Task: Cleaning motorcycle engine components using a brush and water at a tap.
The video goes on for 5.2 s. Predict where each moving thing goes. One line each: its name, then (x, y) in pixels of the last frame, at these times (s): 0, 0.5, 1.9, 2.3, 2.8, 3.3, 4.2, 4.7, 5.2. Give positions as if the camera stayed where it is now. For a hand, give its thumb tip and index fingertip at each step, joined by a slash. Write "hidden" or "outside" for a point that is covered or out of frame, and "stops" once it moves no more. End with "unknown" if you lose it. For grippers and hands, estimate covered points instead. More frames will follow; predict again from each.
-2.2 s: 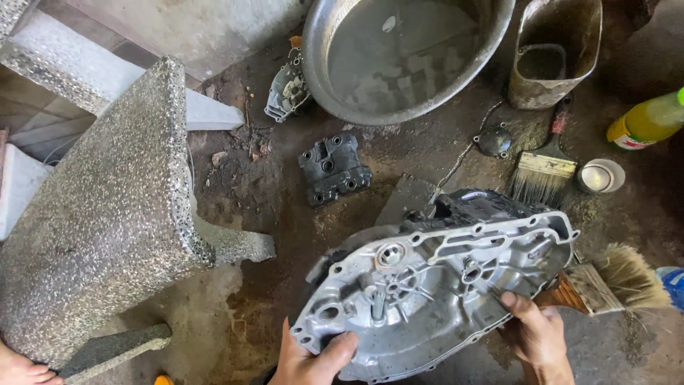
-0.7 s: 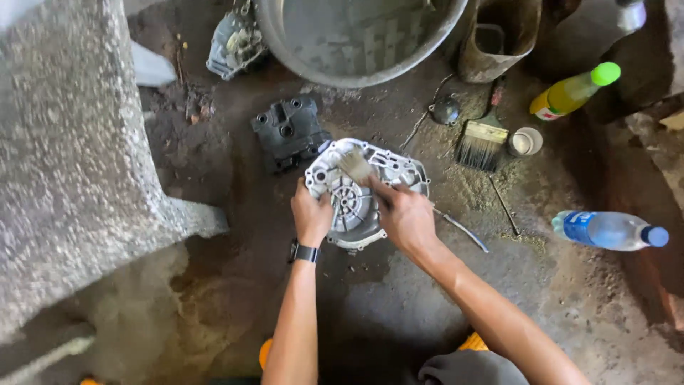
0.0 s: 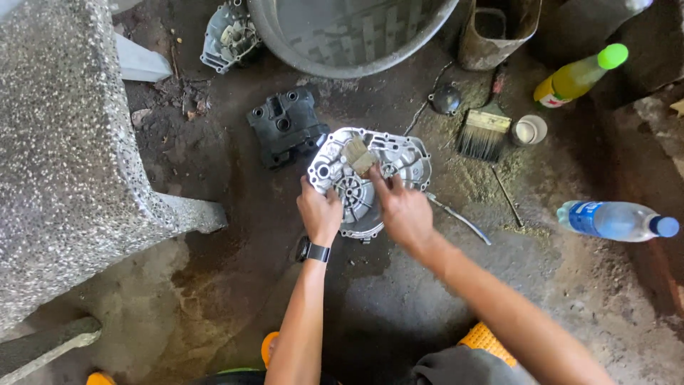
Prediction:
large silver and black engine cover: (367, 182) (367, 182) (382, 115) (407, 48) outside (359, 1) (344, 1) outside outside
small wooden-handled paintbrush: (363, 161) (364, 164) (457, 205) (482, 196) hidden hidden hidden hidden hidden
left hand: (329, 189)/(322, 178) (328, 191)/(318, 180) (326, 116)/(320, 99) (339, 59)/(332, 57) (329, 10)/(329, 14) outside outside outside outside
right hand: (383, 191)/(375, 163) (376, 193)/(370, 166) (459, 237)/(464, 210) (498, 114)/(457, 107) (415, 32)/(414, 34) (382, 9)/(380, 17) (367, 12)/(369, 19) (361, 2)/(363, 6) outside/(373, 8)

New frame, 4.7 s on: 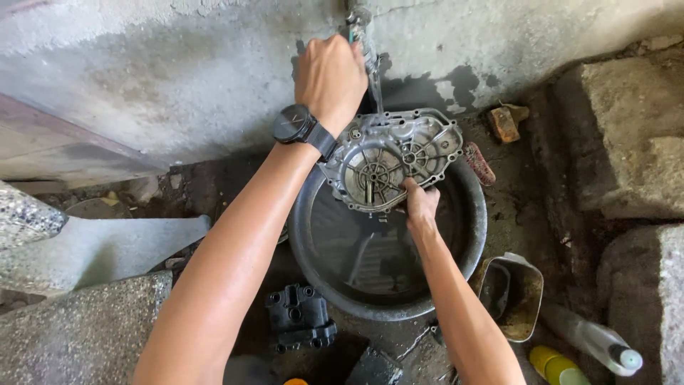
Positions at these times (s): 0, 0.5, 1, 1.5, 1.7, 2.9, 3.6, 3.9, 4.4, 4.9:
large silver and black engine cover: (389, 158) (396, 150) (432, 156) (465, 157) (456, 157) (373, 187) (405, 183) (416, 171) (384, 177) (363, 140)
green tap lever: (349, 34) (374, 41) stops
left hand: (360, 43)/(349, 67) (332, 142)/(304, 132) (370, 172)/(380, 176) (390, 143)/(387, 149) (380, 139)/(381, 130) (330, 171)/(337, 171) (357, 181)/(363, 177) (365, 169)/(369, 157) (364, 183)/(356, 170) (341, 177)/(329, 154)
right hand: (405, 181)/(407, 181) (418, 176)/(418, 179) (441, 178)/(452, 174) (456, 194)/(474, 188) (450, 197)/(464, 190) (411, 192)/(407, 198) (436, 181)/(438, 178) (443, 180)/(444, 170) (420, 176)/(424, 169) (396, 165)/(398, 162)

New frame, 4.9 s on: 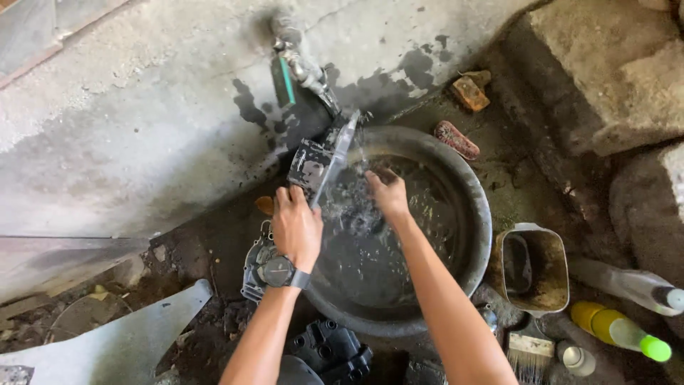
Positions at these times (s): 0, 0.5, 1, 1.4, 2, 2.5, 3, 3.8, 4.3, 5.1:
large silver and black engine cover: (324, 163) (307, 157) (365, 175) (387, 182) (427, 172) (429, 132) (398, 151) (356, 180) (344, 171) (335, 170)
left hand: (313, 208)/(293, 189) (299, 188)/(283, 178) (348, 198)/(345, 196) (370, 204)/(367, 206) (399, 191)/(399, 196) (393, 149)/(392, 151) (368, 169)/(363, 173) (341, 202)/(339, 202) (345, 196)/(334, 188) (297, 184)/(295, 184)
right hand: (369, 172)/(371, 169) (375, 177)/(371, 179) (426, 171)/(423, 169) (438, 182)/(441, 169) (476, 193)/(483, 178) (461, 174)/(470, 158) (432, 194)/(432, 193) (406, 193)/(406, 201) (385, 193)/(385, 190) (374, 164)/(373, 165)

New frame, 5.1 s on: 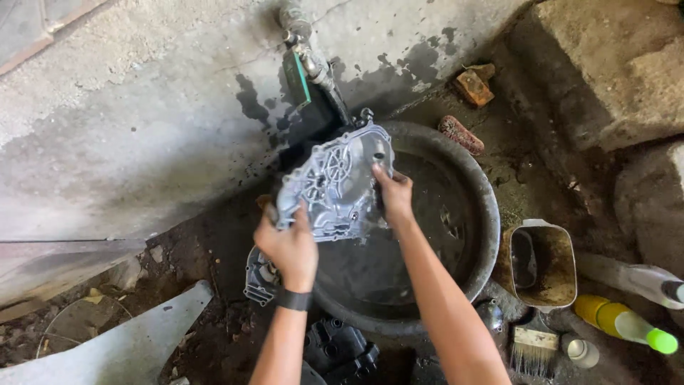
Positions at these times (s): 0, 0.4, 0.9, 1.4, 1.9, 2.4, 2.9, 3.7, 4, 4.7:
large silver and black engine cover: (336, 182) (369, 212) (382, 191) (396, 173) (408, 184) (406, 163) (348, 173) (424, 157) (427, 115) (435, 117)
left hand: (299, 202)/(297, 202) (373, 261)/(383, 250) (379, 222)/(382, 216) (375, 229)/(389, 220) (349, 128)/(349, 129) (349, 107)/(355, 104) (279, 153)/(291, 152) (360, 140)/(376, 149) (358, 135)/(366, 131) (358, 122)/(371, 120)
right hand: (375, 172)/(373, 173) (392, 169)/(384, 168) (452, 202)/(424, 188) (446, 175)/(419, 170) (463, 173)/(445, 161) (470, 154)/(453, 153) (400, 136)/(394, 150) (479, 137)/(457, 142) (484, 105)/(460, 113) (499, 107)/(469, 103)

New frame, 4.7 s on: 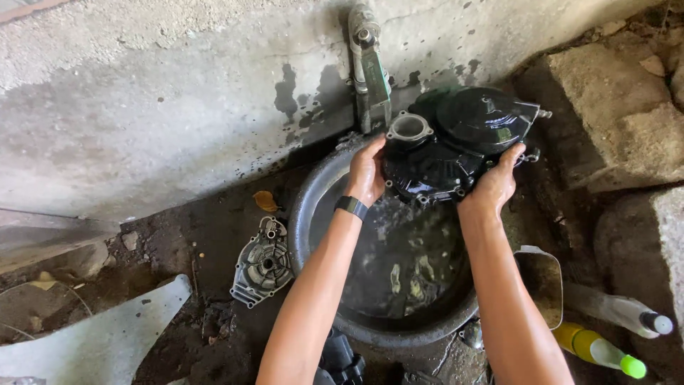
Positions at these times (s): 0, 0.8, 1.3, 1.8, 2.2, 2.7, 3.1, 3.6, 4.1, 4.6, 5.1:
large silver and black engine cover: (457, 143) (483, 130) (460, 135) (410, 155) (389, 169) (390, 196) (372, 210) (372, 196) (390, 195) (383, 223) (412, 216)
green tap lever: (375, 77) (375, 77) (375, 77) (375, 77) (375, 77) (375, 77) (375, 77) (375, 77) (375, 77) (370, 79) (486, 78)
left hand: (380, 135)/(392, 135) (393, 110)/(405, 126) (403, 140)/(393, 138) (381, 178)/(369, 156) (361, 213)/(355, 191) (351, 236)/(347, 216) (354, 251)/(358, 248) (362, 246)/(362, 244) (378, 241)/(382, 235) (362, 253)/(358, 233) (377, 246)/(368, 226)
right hand: (524, 144)/(489, 135) (519, 96)/(523, 109) (462, 108)/(491, 116) (401, 128)/(405, 134) (367, 158)/(378, 169) (407, 196)/(401, 197) (436, 104)/(413, 105) (430, 153)/(430, 137) (486, 112)/(471, 126) (347, 90)/(342, 80) (453, 210)/(459, 220)

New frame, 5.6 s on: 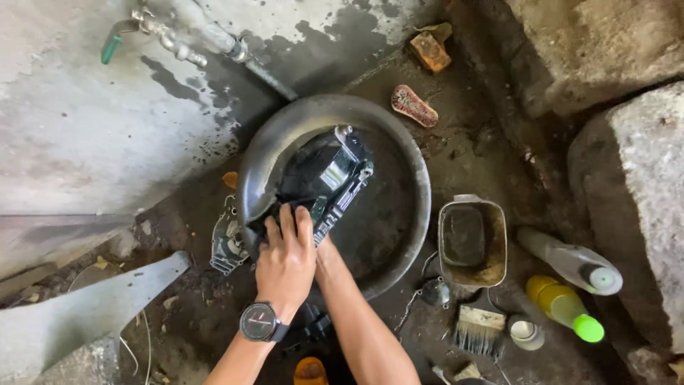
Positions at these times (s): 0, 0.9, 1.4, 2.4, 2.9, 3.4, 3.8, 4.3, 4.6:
large silver and black engine cover: (318, 187) (317, 221) (341, 272) (286, 323) (286, 299) (284, 242) (276, 237) (284, 242) (326, 213)
small wooden-handled paintbrush: (470, 375) (470, 375) (470, 375) (470, 375) (470, 375) (470, 375) (470, 370) (521, 383) (543, 383)
left hand: (304, 232)/(297, 207) (283, 262)/(278, 247) (278, 340)/(263, 316) (252, 354)/(245, 328) (224, 358)/(171, 343) (256, 277)/(237, 257) (250, 270)/(242, 261) (259, 271)/(258, 263) (293, 236)/(285, 222)
right hand: (299, 210)/(292, 209) (386, 245)/(394, 235) (382, 287)/(376, 259) (331, 342)/(336, 322) (329, 300)/(340, 281) outside outside outside outside

